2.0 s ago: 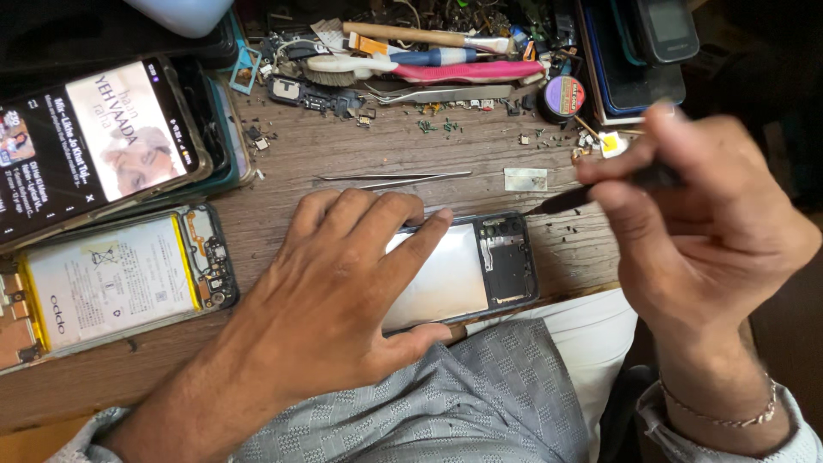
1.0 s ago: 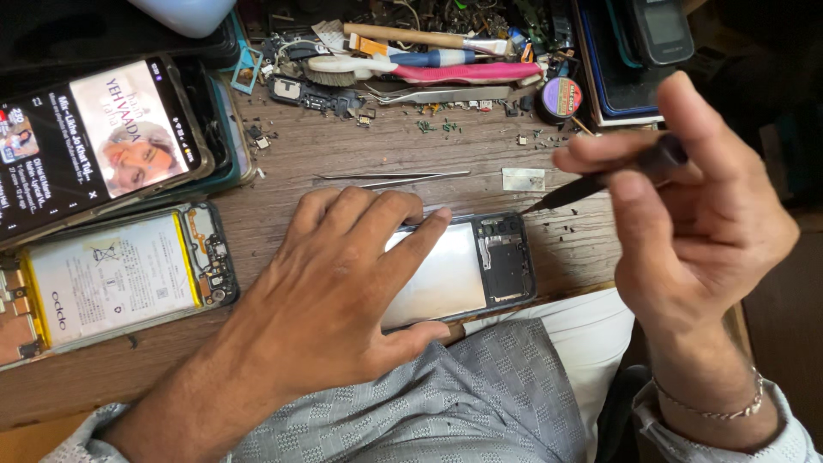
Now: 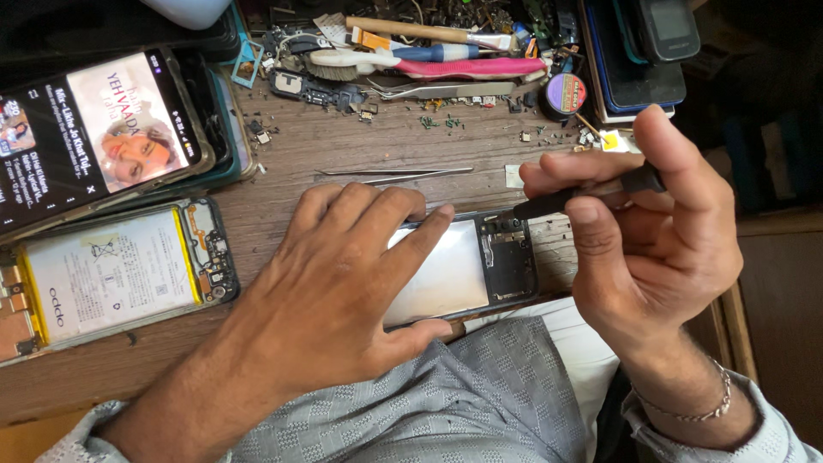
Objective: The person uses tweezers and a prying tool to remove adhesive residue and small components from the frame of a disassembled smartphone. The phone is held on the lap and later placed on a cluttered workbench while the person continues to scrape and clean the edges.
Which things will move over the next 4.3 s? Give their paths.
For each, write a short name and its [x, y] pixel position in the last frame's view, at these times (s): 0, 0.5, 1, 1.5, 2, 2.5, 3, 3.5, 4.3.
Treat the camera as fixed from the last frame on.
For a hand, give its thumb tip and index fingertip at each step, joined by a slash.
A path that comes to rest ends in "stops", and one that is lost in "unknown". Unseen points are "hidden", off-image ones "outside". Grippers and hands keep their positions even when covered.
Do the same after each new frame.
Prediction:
black precision screwdriver: [585, 194] [535, 192] [539, 186] [546, 187] [560, 179] [554, 198] [566, 186] [555, 189] [566, 184]
right hand: [578, 192]/[649, 122] [533, 205]/[544, 148] [544, 192]/[550, 130] [539, 182]/[561, 98] [548, 177]/[573, 100] [547, 192]/[565, 110] [572, 190]/[595, 102] [553, 181]/[587, 96] [552, 184]/[603, 79]

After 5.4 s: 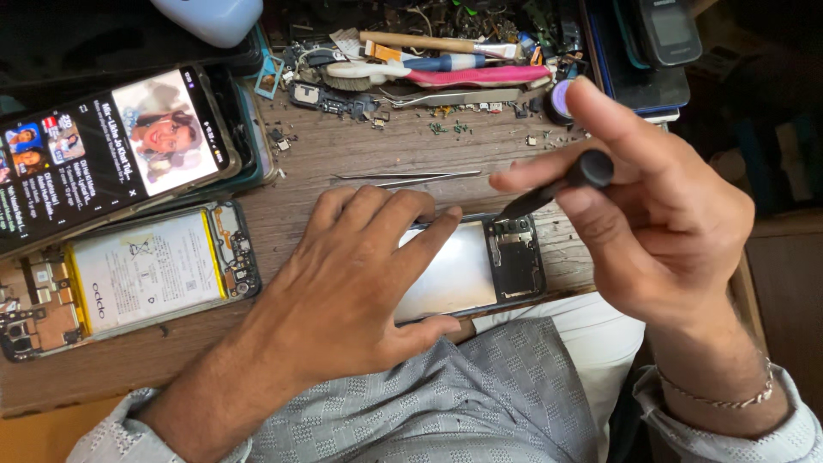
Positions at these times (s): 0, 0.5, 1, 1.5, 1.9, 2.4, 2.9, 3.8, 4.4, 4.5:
black precision screwdriver: [556, 189] [555, 193] [562, 183] [556, 188] [600, 163] [644, 211] [625, 214] [608, 230] [593, 214] [589, 220]
left hand: [453, 339]/[449, 217] [452, 338]/[447, 220] [452, 337]/[447, 219] [453, 338]/[448, 219] [452, 338]/[447, 218] [452, 337]/[449, 217] [450, 336]/[450, 216] [450, 327]/[447, 213] [447, 320]/[447, 206] [448, 320]/[447, 208]
right hand: [553, 193]/[578, 104] [546, 191]/[569, 108] [559, 183]/[576, 98] [550, 188]/[584, 104] [601, 161]/[665, 82] [650, 207]/[708, 149] [630, 209]/[680, 152] [601, 225]/[607, 172] [599, 224]/[611, 161] [596, 220]/[603, 157]

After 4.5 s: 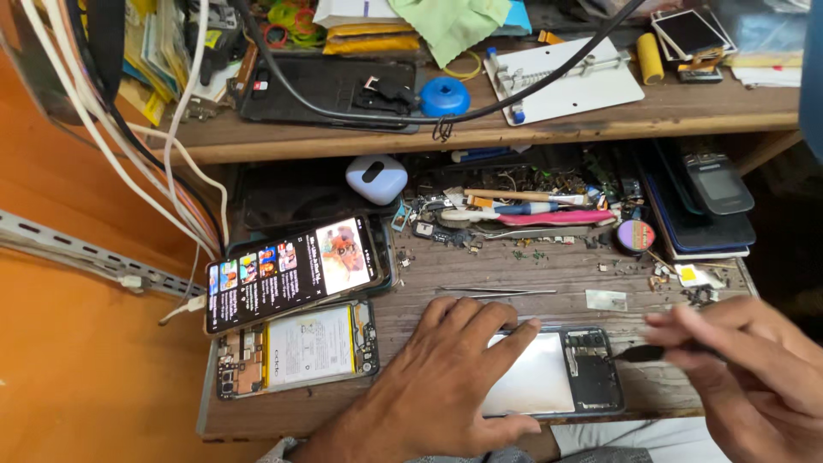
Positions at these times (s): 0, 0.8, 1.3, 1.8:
black precision screwdriver: [666, 351] [690, 346] [689, 344] [684, 361]
right hand: [675, 352]/[671, 296] [698, 350]/[718, 285] [699, 347]/[714, 291] [686, 352]/[719, 296]

